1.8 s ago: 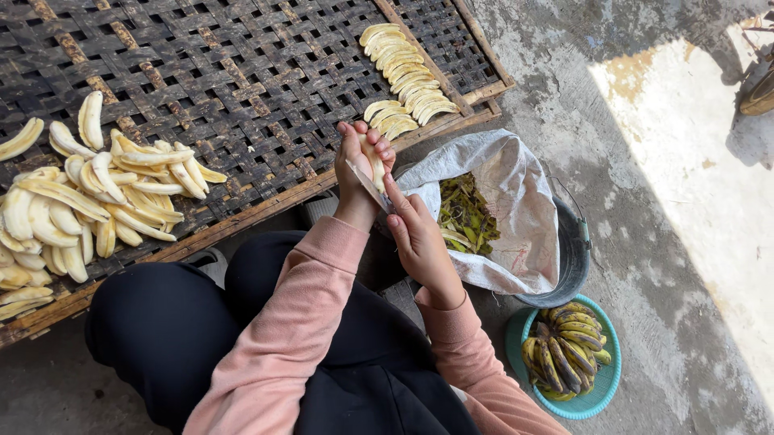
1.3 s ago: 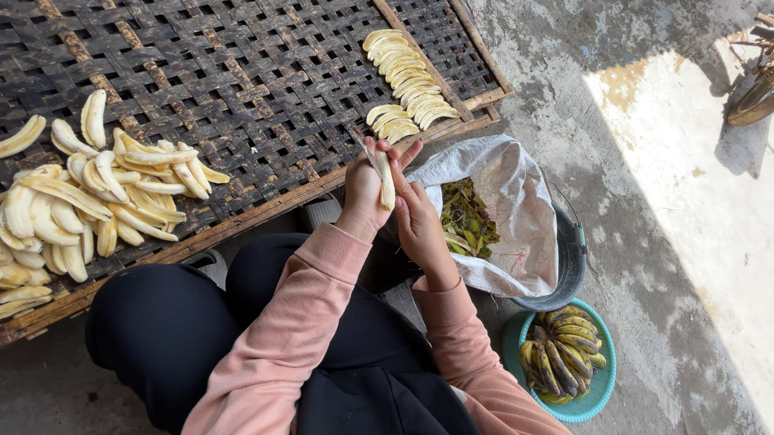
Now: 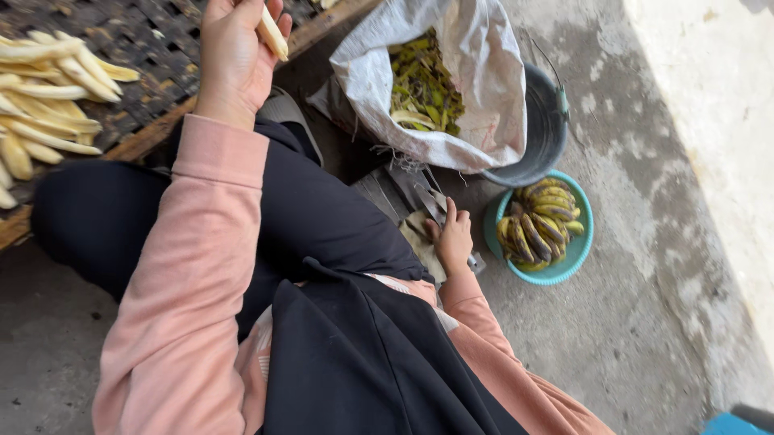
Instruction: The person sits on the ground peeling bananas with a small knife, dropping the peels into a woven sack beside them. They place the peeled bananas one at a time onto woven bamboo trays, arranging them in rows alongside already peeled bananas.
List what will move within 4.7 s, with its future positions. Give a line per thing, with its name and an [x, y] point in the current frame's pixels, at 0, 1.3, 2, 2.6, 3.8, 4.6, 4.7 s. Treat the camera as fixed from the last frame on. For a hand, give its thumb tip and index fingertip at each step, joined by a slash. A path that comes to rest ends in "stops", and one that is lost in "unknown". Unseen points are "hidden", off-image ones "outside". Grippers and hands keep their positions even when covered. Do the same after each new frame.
split peeled banana: [271, 33] outside outside outside stops
right hand: [427, 222]/[449, 200] outside outside outside outside [19, 27]/outside outside

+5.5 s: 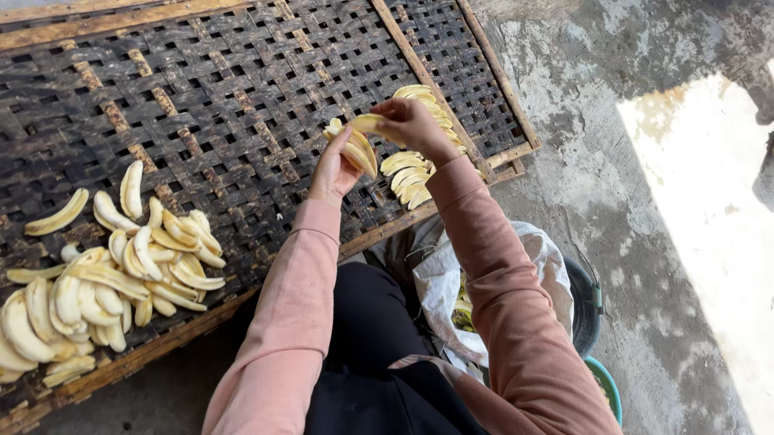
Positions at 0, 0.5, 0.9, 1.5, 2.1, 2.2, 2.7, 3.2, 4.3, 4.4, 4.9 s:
handful of banana slices: [353, 147] [331, 146] [334, 151] [340, 155] [324, 154] [325, 154] [327, 156] [333, 151] [331, 135] stops
banana slice: [368, 122] [376, 139] [383, 143] [383, 143] [383, 143] [383, 143] hidden hidden hidden hidden hidden
banana slice: hidden hidden hidden [346, 129] [367, 134] [373, 134] hidden hidden hidden hidden hidden
banana slice: hidden hidden hidden hidden hidden hidden [350, 145] [370, 128] [372, 122] [372, 122] hidden
banana slice: hidden hidden hidden hidden hidden hidden hidden hidden [323, 109] [332, 106] [347, 107]
left hand: [351, 121]/[361, 121] [324, 115]/[331, 123] [334, 120]/[334, 123] [334, 120]/[342, 127] [312, 118]/[320, 128] [313, 118]/[321, 128] [331, 120]/[333, 124] [335, 124]/[339, 126] [333, 106]/[331, 109] [338, 104]/[332, 107] [331, 102]/[332, 107]
right hand: [374, 127]/[368, 114] [363, 130]/[358, 126] [363, 128]/[362, 122] [341, 119]/[335, 122] [362, 126]/[356, 120] [368, 126]/[363, 119] [324, 142]/[319, 131] [357, 122]/[355, 116] [360, 103]/[356, 98] [363, 104]/[359, 98] [345, 91]/[342, 87]

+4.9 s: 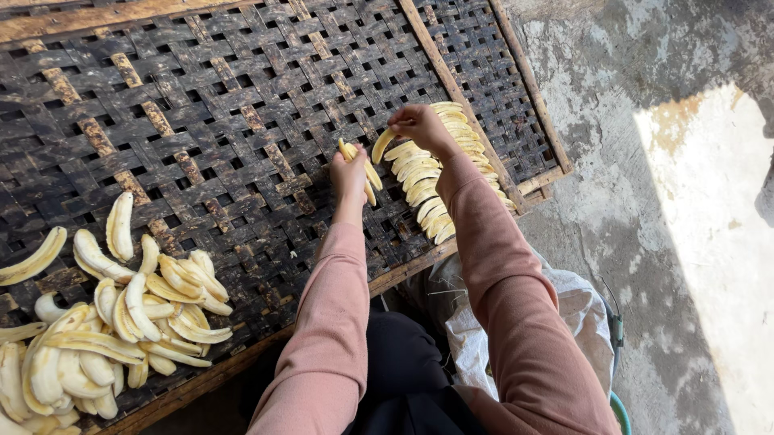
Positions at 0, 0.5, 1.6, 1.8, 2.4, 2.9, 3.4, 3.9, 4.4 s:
handful of banana slices: [364, 169] [365, 168] [355, 174] [354, 170] [355, 177] [377, 187] [375, 147] [376, 125] [376, 106]
banana slice: hidden [365, 142] [375, 119] [395, 105] [387, 118] [387, 120] hidden hidden hidden
left hand: [364, 136]/[363, 141] [362, 127]/[361, 127] [353, 146]/[326, 115] [348, 139]/[325, 113] [353, 145]/[335, 121] [386, 149]/[376, 126] [353, 117]/[312, 93] [397, 95]/[394, 44] [296, 217]/[300, 166]
right hand: [381, 123]/[377, 118] [363, 151]/[359, 135] [378, 101]/[375, 100] [393, 87]/[393, 83] [389, 96]/[386, 92] [395, 105]/[387, 101] [361, 138]/[341, 120] [361, 90]/[354, 65] [377, 83]/[375, 80]

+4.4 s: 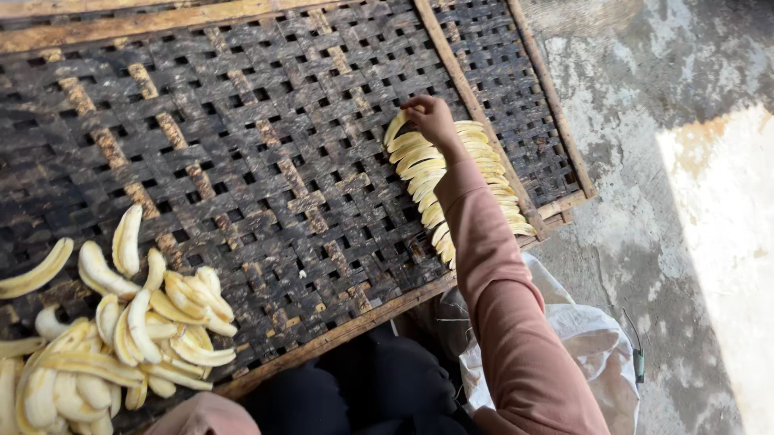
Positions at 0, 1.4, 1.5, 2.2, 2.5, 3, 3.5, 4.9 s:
handful of banana slices: [395, 126] [387, 154] [387, 154] [387, 154] [387, 154] [387, 154] hidden hidden
handful of peeled banana pieces: hidden [23, 400] [30, 400] outside outside outside [347, 208] [390, 132]
left hand: [312, 275]/[321, 222] [65, 407]/outside [78, 412]/outside outside outside outside [351, 188]/[350, 159] [386, 118]/[384, 113]
right hand: [398, 102]/[395, 99] [30, 363]/[69, 348] [73, 333]/[108, 314] outside/[7, 431] outside outside [353, 195]/[359, 172] [445, 95]/[442, 86]

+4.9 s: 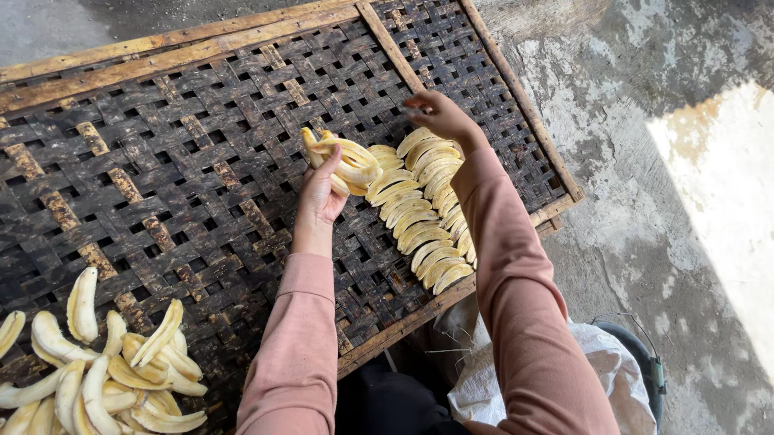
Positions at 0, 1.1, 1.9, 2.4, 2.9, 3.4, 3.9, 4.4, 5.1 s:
handful of peeled banana pieces: [346, 162] [345, 163] [316, 157] [323, 162] [324, 155] [319, 160] [309, 161] [303, 156] [297, 138]
banana slice: hidden hidden [321, 147] [344, 116] [383, 110] hidden hidden hidden hidden
banana slice: hidden hidden hidden hidden hidden [345, 123] [374, 101] hidden hidden
banana slice: hidden hidden hidden hidden hidden hidden [323, 162] [346, 100] [373, 74]
left hand: [337, 148]/[339, 143] [350, 152]/[341, 141] [314, 143]/[309, 136] [325, 152]/[316, 131] [329, 169]/[322, 132] [326, 153]/[322, 140] [317, 153]/[310, 145] [280, 148]/[301, 139] [291, 140]/[289, 130]
right hand: [400, 117]/[397, 107] [368, 119]/[361, 108] [397, 95]/[395, 88] [360, 105]/[353, 94] [374, 93]/[371, 88] [351, 119]/[337, 111] [366, 87]/[365, 78] [356, 76]/[350, 73] [319, 148]/[305, 127]

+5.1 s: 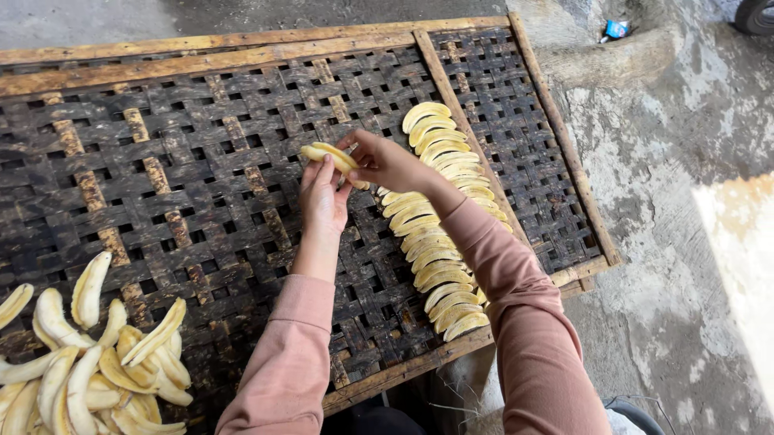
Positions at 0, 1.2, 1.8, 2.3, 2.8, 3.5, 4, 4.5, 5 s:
handful of peeled banana pieces: [333, 160] [396, 87] [405, 89] [412, 91] stops
handful of peeled banana halves: hidden hidden hidden hidden hidden outside outside [290, 192] [267, 162]
banana slice: hidden hidden hidden hidden hidden hidden hidden [343, 211] [396, 62]
left hand: [326, 158]/[326, 148] [337, 98]/[314, 76] outside outside outside outside [26, 399]/outside [320, 197]/[297, 176] [242, 149]/[244, 135]
right hand: [353, 173]/[343, 149] [398, 63]/[394, 61] [390, 100]/[389, 86] [209, 403]/[197, 379] outside/[197, 421] outside outside/[68, 377] [346, 180]/[349, 173] [409, 39]/[401, 34]

